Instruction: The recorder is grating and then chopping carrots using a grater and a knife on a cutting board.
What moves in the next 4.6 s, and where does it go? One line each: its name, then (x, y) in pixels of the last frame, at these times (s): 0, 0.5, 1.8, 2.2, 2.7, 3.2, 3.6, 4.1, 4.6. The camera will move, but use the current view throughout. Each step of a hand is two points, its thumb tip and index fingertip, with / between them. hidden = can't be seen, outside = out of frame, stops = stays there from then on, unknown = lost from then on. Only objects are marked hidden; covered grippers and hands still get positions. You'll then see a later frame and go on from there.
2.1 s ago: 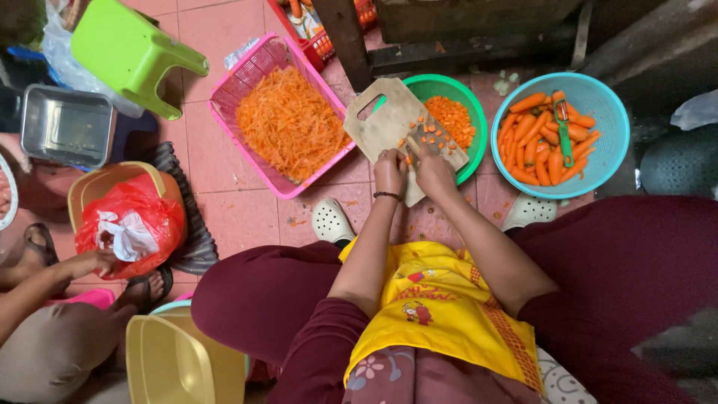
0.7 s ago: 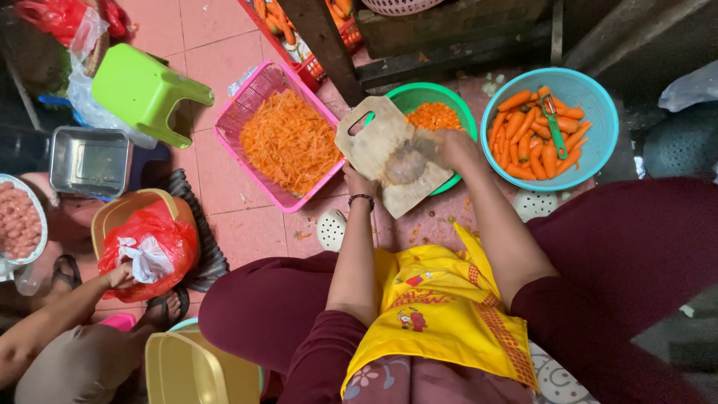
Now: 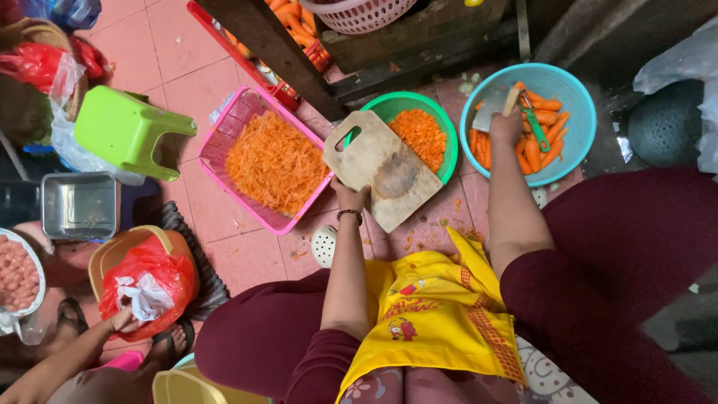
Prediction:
wooden cutting board: (381, 168) (379, 171) (365, 172) stops
crinkle cutter with wooden handle: (497, 110) (484, 123) (388, 169) (390, 169) (404, 190) (387, 173) (377, 174) stops
left hand: (369, 184)/(336, 174) (368, 188)/(334, 176) (390, 189)/(387, 180) (394, 190)/(389, 181) (377, 185)/(373, 171) (382, 187)/(375, 177) (384, 188)/(377, 179) (387, 187)/(380, 178) (379, 191)/(372, 185)
right hand: (497, 110)/(509, 104) (473, 133)/(486, 133) (401, 180)/(398, 164) (401, 178)/(395, 163) (414, 203)/(409, 188) (395, 187)/(396, 178) (388, 186)/(387, 172) stops

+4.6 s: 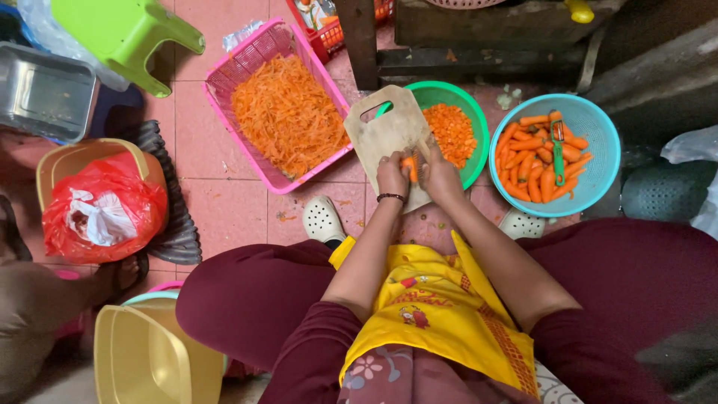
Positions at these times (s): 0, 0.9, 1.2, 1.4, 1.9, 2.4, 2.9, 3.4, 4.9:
crinkle cutter with wooden handle: (422, 151) (419, 154) (418, 151) (417, 151) (421, 159) (442, 149) (426, 151) (425, 149) (416, 155)
left hand: (409, 168)/(404, 159) (410, 168)/(406, 162) (412, 168)/(406, 162) (414, 169)/(408, 163) (414, 172)/(411, 166) (408, 166)/(418, 156) (407, 172)/(400, 160) (415, 174)/(408, 164) (413, 172)/(410, 169)
right hand: (425, 168)/(431, 149) (423, 168)/(427, 160) (424, 165)/(426, 154) (424, 166)/(428, 150) (427, 176)/(428, 164) (445, 158)/(454, 145) (433, 167)/(435, 149) (433, 164)/(436, 157) (425, 172)/(427, 160)

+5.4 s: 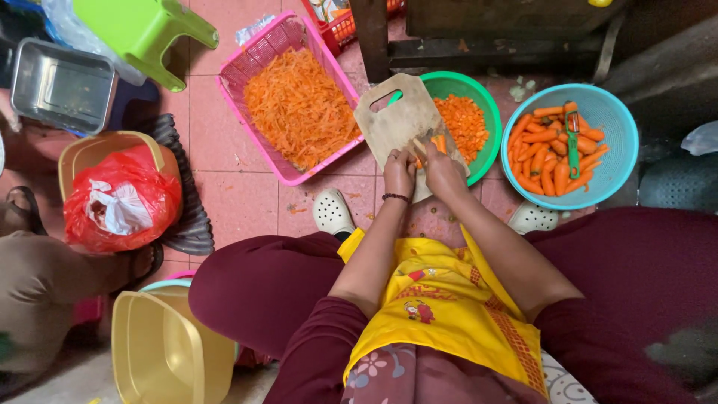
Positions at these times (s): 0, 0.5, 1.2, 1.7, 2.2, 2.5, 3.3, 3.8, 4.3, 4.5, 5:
crinkle cutter with wooden handle: (420, 148) (418, 150) (462, 132) (432, 150) (460, 128) (446, 141) (434, 140) (433, 138) (429, 145) (438, 144) (422, 137)
peeled carrot: (417, 163) (412, 164) (437, 153) (401, 121) (405, 139) (410, 152) (423, 157) (425, 159) (424, 160) (419, 161) (419, 156)
left hand: (416, 165)/(412, 163) (413, 164)/(411, 163) (440, 152)/(439, 147) (397, 127)/(397, 107) (404, 141)/(399, 131) (414, 156)/(408, 145) (424, 155)/(419, 146) (425, 157)/(420, 147) (422, 157)/(418, 147) (408, 156)/(409, 149) (416, 154)/(414, 148)
right hand: (429, 164)/(431, 154) (429, 165)/(428, 153) (467, 140)/(474, 133) (438, 160)/(439, 148) (469, 138)/(473, 128) (451, 154)/(456, 147) (439, 158)/(441, 132) (441, 153)/(440, 131) (435, 162)/(437, 142) (442, 159)/(447, 141) (427, 152)/(432, 144)

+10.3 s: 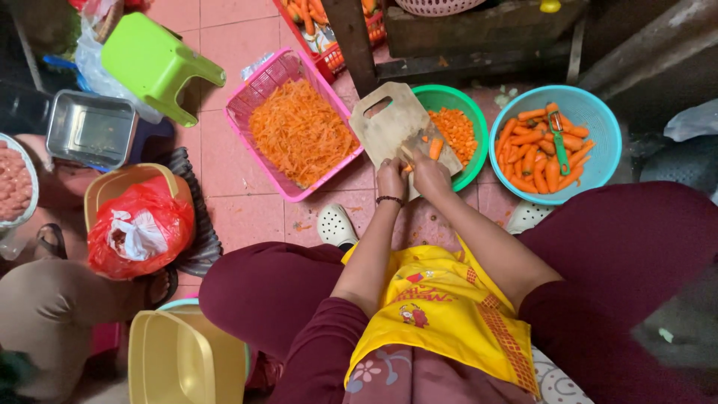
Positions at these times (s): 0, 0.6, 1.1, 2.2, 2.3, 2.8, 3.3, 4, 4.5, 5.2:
crinkle cutter with wooden handle: (409, 151) (405, 153) (453, 135) (434, 143) (428, 148) (409, 157) (425, 152) (423, 147) (417, 151) (411, 156)
left hand: (408, 172)/(404, 169) (404, 168)/(402, 169) (440, 152)/(437, 144) (406, 170)/(400, 157) (406, 171)/(400, 159) (407, 171)/(402, 166) (405, 171)/(406, 162) (411, 174)/(406, 167) stops
right hand: (419, 169)/(417, 161) (414, 169)/(412, 160) (457, 140)/(464, 131) (442, 154)/(444, 142) (439, 163)/(438, 153) (419, 170)/(419, 163) (433, 161)/(437, 151) (433, 159)/(434, 148) (426, 164)/(425, 157) (419, 172)/(420, 165)

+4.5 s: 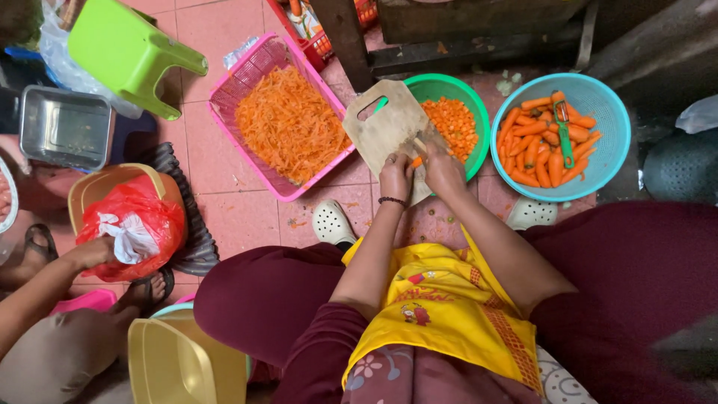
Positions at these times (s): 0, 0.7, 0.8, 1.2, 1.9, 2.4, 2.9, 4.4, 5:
crinkle cutter with wooden handle: (421, 147) (414, 153) (414, 151) (410, 155) (447, 135) (585, 84) (600, 92) (428, 132) (439, 149)
peeled carrot: hidden hidden hidden hidden hidden hidden hidden (427, 148) (417, 162)
left hand: (413, 168)/(408, 165) (410, 167)/(408, 166) (409, 169)/(408, 166) (394, 166)/(395, 163) (386, 162)/(387, 158) (516, 141)/(517, 133) (558, 137)/(561, 124) (428, 155)/(425, 145) (415, 166)/(420, 153)
right hand: (430, 161)/(429, 153) (423, 170)/(424, 162) (425, 167)/(425, 159) (417, 168)/(420, 158) (457, 144)/(459, 131) (585, 98)/(598, 91) (598, 103)/(614, 93) (444, 146)/(437, 124) (447, 160)/(450, 149)

